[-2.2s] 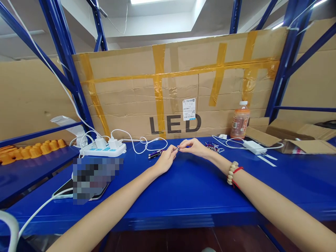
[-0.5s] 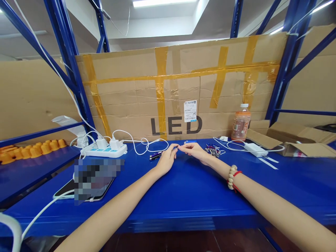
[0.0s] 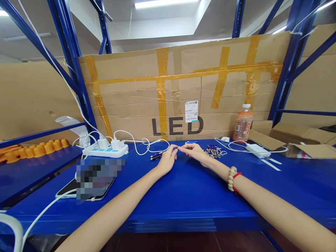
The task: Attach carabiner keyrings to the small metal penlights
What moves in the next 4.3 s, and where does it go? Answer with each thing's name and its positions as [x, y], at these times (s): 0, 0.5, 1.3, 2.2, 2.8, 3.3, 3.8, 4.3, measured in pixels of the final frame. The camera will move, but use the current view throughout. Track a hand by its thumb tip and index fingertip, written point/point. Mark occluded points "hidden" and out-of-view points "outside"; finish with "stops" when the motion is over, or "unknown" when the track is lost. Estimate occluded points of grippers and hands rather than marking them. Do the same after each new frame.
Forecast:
left hand: [177, 149]/[180, 149] [178, 149]/[180, 151] [179, 151]/[181, 154] [182, 155]/[180, 156] [181, 152]/[184, 149] [181, 151]/[184, 147] [178, 149]/[182, 150] [180, 150]/[182, 156]
right hand: [179, 147]/[179, 150] [181, 150]/[177, 147] [182, 153]/[178, 150] [183, 157]/[182, 156] [182, 151]/[181, 153] [181, 150]/[181, 153] [180, 149]/[178, 147] [181, 151]/[178, 149]

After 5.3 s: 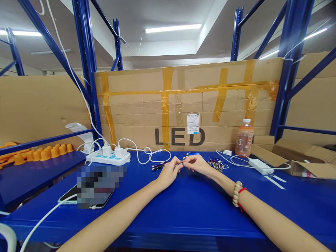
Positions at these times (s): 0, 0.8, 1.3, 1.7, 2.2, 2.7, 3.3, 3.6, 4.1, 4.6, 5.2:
silver penlight: [178, 164] [176, 159] [175, 162] [173, 162] [173, 163] [173, 163] [173, 164] [173, 163] [171, 163] [174, 161] [170, 160]
silver carabiner keyring: hidden hidden hidden hidden hidden hidden hidden hidden [206, 144] [183, 165] [181, 162]
left hand: [182, 165]/[181, 167] [180, 157]/[180, 159] [177, 153]/[180, 158] [173, 153]/[177, 161] [173, 154]/[177, 161] [172, 154]/[176, 162] [173, 153]/[177, 162] [173, 154]/[177, 162] [172, 151]/[174, 160] [186, 162]/[176, 162] [181, 161]/[173, 161]
right hand: [182, 164]/[183, 166] [181, 157]/[178, 156] [201, 151]/[198, 149] [220, 155]/[214, 150] unknown

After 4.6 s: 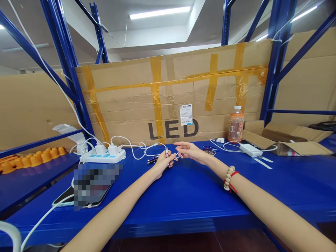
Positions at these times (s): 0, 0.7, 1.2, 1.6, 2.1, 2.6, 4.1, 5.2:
silver penlight: [167, 153] [164, 153] [163, 152] [161, 153] [164, 152] [164, 153] [172, 150] [178, 151]
silver carabiner keyring: [176, 157] [175, 154] [173, 152] [170, 149] [171, 152] [171, 155] [173, 148] hidden
left hand: [179, 153]/[170, 155] [174, 153]/[167, 153] [175, 153]/[166, 153] [175, 152]/[165, 153] [173, 146]/[173, 153] [174, 152]/[169, 156] [176, 153]/[177, 156] [169, 157]/[170, 154]
right hand: [177, 150]/[173, 144] [207, 155]/[213, 154] unknown

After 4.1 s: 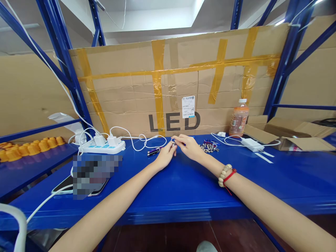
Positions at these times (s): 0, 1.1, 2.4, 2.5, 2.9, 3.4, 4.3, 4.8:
silver penlight: [173, 142] [179, 144] [184, 143] [183, 143] hidden hidden hidden hidden
black penlight: [153, 153] [153, 153] [165, 150] [169, 151] [172, 148] [171, 143] [177, 145] [192, 141]
left hand: [177, 145]/[178, 148] [170, 150]/[170, 146] [163, 150]/[162, 149] [167, 150]/[166, 150] [172, 146]/[174, 149] [169, 142]/[172, 146] [163, 141]/[167, 141] [155, 139]/[157, 136]
right hand: [176, 141]/[171, 143] [184, 143]/[182, 143] [188, 145]/[183, 145] [187, 145]/[182, 145] [173, 149]/[174, 152] [175, 142]/[172, 144] [185, 130]/[181, 133] [198, 123]/[193, 124]

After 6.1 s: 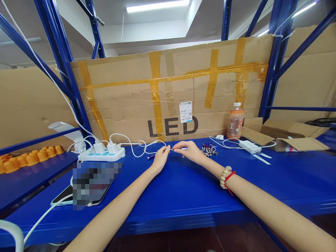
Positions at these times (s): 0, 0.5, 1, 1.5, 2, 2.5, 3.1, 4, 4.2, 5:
silver penlight: hidden [195, 151] [195, 151] [190, 151] [186, 150] [177, 158] [167, 163] [153, 161] stops
black penlight: hidden hidden [171, 156] [165, 156] [165, 155] [153, 158] stops
blue penlight: hidden hidden hidden hidden hidden hidden hidden [177, 152] [171, 151] [168, 151]
left hand: [170, 144]/[170, 153] [170, 150]/[169, 158] [170, 151]/[169, 160] [164, 149]/[163, 156] [162, 152]/[164, 153] [154, 147]/[158, 144] [173, 157]/[169, 158] [166, 149]/[166, 145] [175, 156]/[173, 154] [171, 151]/[175, 147]
right hand: [174, 150]/[172, 149] [170, 158]/[172, 163] [171, 158]/[174, 164] [181, 154]/[180, 151] [191, 152]/[190, 151] [186, 157]/[182, 155] [183, 150]/[178, 148] [180, 151]/[177, 149] [173, 152]/[170, 149] [193, 143]/[191, 142]

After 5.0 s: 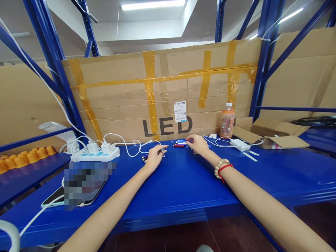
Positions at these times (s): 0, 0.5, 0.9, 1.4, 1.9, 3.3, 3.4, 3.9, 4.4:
left hand: [165, 150]/[169, 146] [165, 152]/[170, 148] [165, 151]/[167, 146] [167, 152]/[170, 152] [166, 155]/[172, 154] [168, 151]/[169, 154] [168, 152]/[169, 155] [167, 151]/[168, 154] [164, 151]/[167, 152]
right hand: [187, 142]/[185, 141] [166, 151]/[167, 149] [166, 150]/[166, 148] [169, 144]/[172, 150] [174, 146]/[175, 151] [170, 146]/[169, 142] [170, 147]/[169, 143] [167, 147]/[168, 146] [165, 151]/[165, 149]

